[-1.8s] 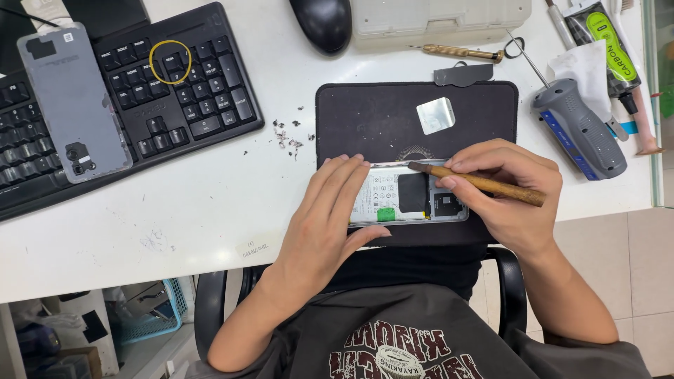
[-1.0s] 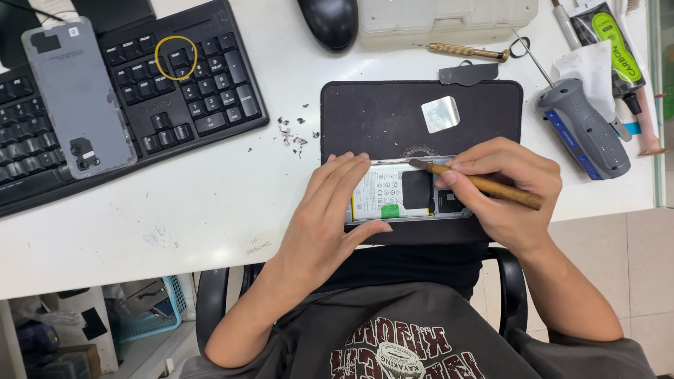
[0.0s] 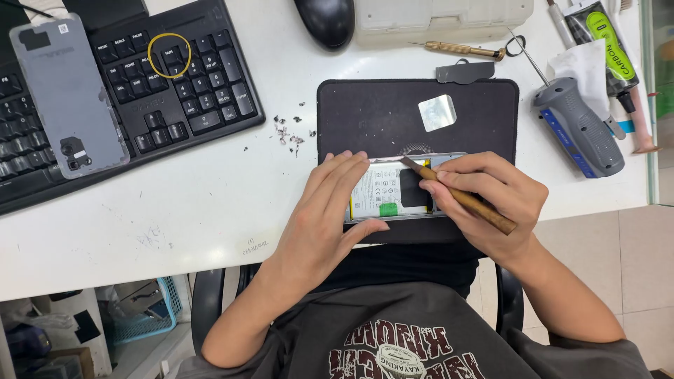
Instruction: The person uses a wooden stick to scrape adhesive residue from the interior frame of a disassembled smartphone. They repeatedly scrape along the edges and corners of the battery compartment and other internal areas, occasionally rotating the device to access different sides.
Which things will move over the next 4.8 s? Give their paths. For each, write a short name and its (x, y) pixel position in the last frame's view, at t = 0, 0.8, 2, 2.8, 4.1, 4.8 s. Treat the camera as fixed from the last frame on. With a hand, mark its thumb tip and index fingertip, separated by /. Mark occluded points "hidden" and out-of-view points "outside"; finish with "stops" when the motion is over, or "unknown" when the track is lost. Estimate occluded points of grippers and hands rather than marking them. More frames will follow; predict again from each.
wooden-handled scraping tool: (461, 197) (463, 190) (464, 186) (456, 184) (449, 187) (428, 193)
left hand: (387, 229)/(367, 158) (385, 230)/(367, 162) (383, 233)/(363, 162) (384, 230)/(364, 162) (384, 233)/(362, 164) (382, 235)/(354, 152)
right hand: (430, 182)/(445, 177) (430, 176)/(442, 172) (436, 170)/(445, 171) (426, 173)/(432, 171) (416, 177)/(422, 173) (409, 169)/(401, 145)

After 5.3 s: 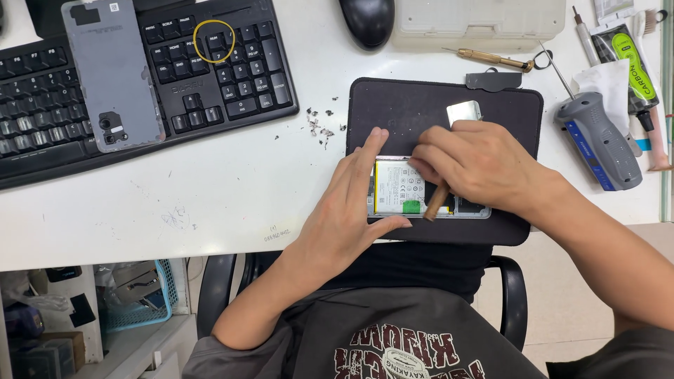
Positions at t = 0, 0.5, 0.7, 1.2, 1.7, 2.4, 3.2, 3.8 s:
wooden-handled scraping tool: (439, 195) (442, 167) (449, 160) (452, 163) (445, 175) (454, 157) (452, 160) (447, 168)
left hand: (409, 228)/(379, 134) (407, 227)/(374, 129) (409, 234)/(384, 134) (415, 156)/(411, 151) (407, 147)/(404, 147) (406, 156)/(406, 136) (406, 146)/(402, 138) (415, 151)/(405, 139)
right hand: (419, 165)/(426, 154) (409, 156)/(424, 147) (411, 152)/(422, 142) (417, 146)/(426, 139) (422, 149)/(420, 139) (416, 137)/(420, 129) (416, 139)/(421, 132) (412, 146)/(420, 128)

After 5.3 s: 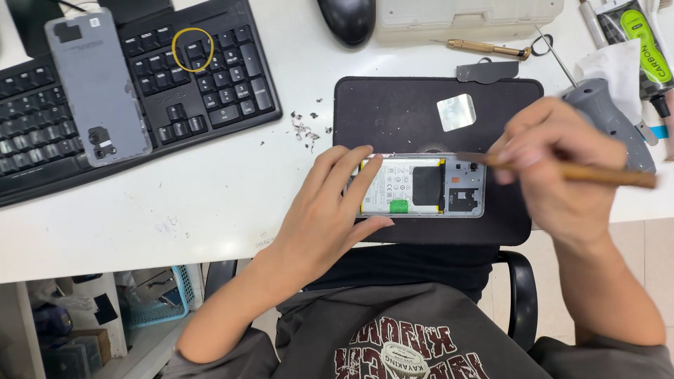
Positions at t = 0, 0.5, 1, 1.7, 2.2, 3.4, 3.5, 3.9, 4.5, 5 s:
wooden-handled scraping tool: (558, 169) (525, 170) (509, 171) (499, 176) (491, 174) (488, 169) (488, 176) (488, 182) (490, 178) (484, 177)
opened smartphone with exposed battery: (415, 185) (449, 188) stops
left hand: (385, 227)/(378, 157) (410, 232)/(399, 161) (409, 231)/(394, 167) stops
right hand: (508, 153)/(504, 147) (498, 163)/(589, 117) (478, 165)/(544, 158) (468, 169)/(532, 173) (464, 165)/(525, 168) (460, 162)/(514, 162) (464, 169)/(522, 170) (462, 172)/(524, 180) (463, 172)/(524, 175) (458, 166)/(519, 173)

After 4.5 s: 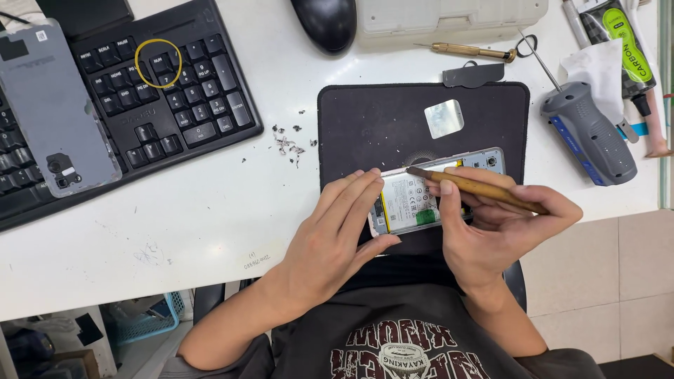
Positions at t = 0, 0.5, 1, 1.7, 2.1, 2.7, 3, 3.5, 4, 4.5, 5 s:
wooden-handled scraping tool: (476, 188) (471, 188) (467, 185) (434, 154) (418, 187) (420, 166) (421, 159) (424, 157) (415, 189) (421, 163) (423, 152)
left hand: (397, 244)/(379, 182) (397, 244)/(379, 181) (395, 245)/(377, 183) (397, 247)/(392, 193) stops
right hand: (449, 182)/(510, 187) (444, 177)/(506, 185) (438, 179)/(499, 182) (420, 175)/(414, 152) (421, 179)/(408, 160) (418, 178)/(413, 157) (415, 173)/(412, 154) (413, 181)/(403, 158) (411, 182)/(411, 160) (415, 177)/(413, 155) (404, 182)/(401, 149)

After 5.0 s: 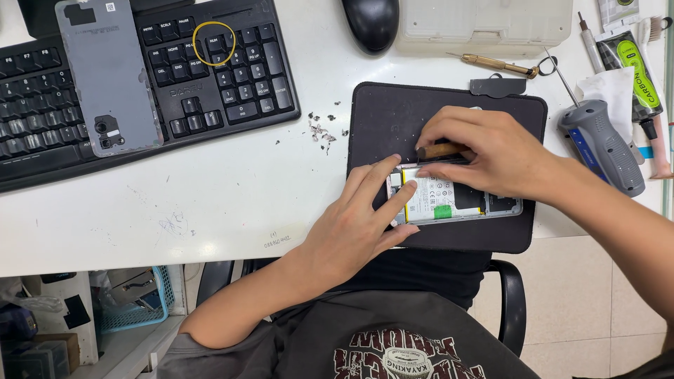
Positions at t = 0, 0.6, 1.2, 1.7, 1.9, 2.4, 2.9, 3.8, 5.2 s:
wooden-handled scraping tool: (444, 149) (430, 169) (429, 156) (420, 179) (432, 166) (429, 160) (414, 181) (427, 148) (434, 161)

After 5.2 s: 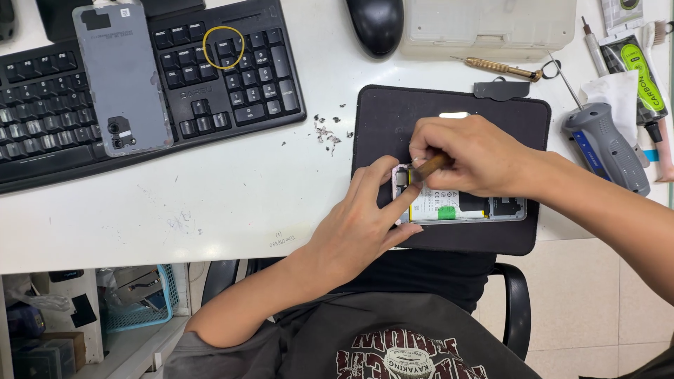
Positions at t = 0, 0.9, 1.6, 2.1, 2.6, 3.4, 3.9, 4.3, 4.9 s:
wooden-handled scraping tool: (436, 162) (418, 180) (427, 146) (457, 179) (480, 183) (511, 163) (573, 162) (503, 187) (506, 177)
left hand: (418, 234)/(418, 186) (415, 234)/(411, 194) (415, 234)/(416, 185) (428, 210)/(407, 174) (373, 182)/(380, 162) (290, 154)/(302, 122) (394, 226)/(376, 171) (414, 234)/(410, 179) (397, 227)/(394, 172)
right hand: (427, 177)/(426, 157) (417, 187)/(417, 159) (423, 161)/(420, 146) (432, 194)/(427, 187) (444, 190)/(427, 180) (477, 169)/(461, 174) (577, 148)/(517, 150) (470, 179)/(536, 146) (483, 174)/(595, 144)

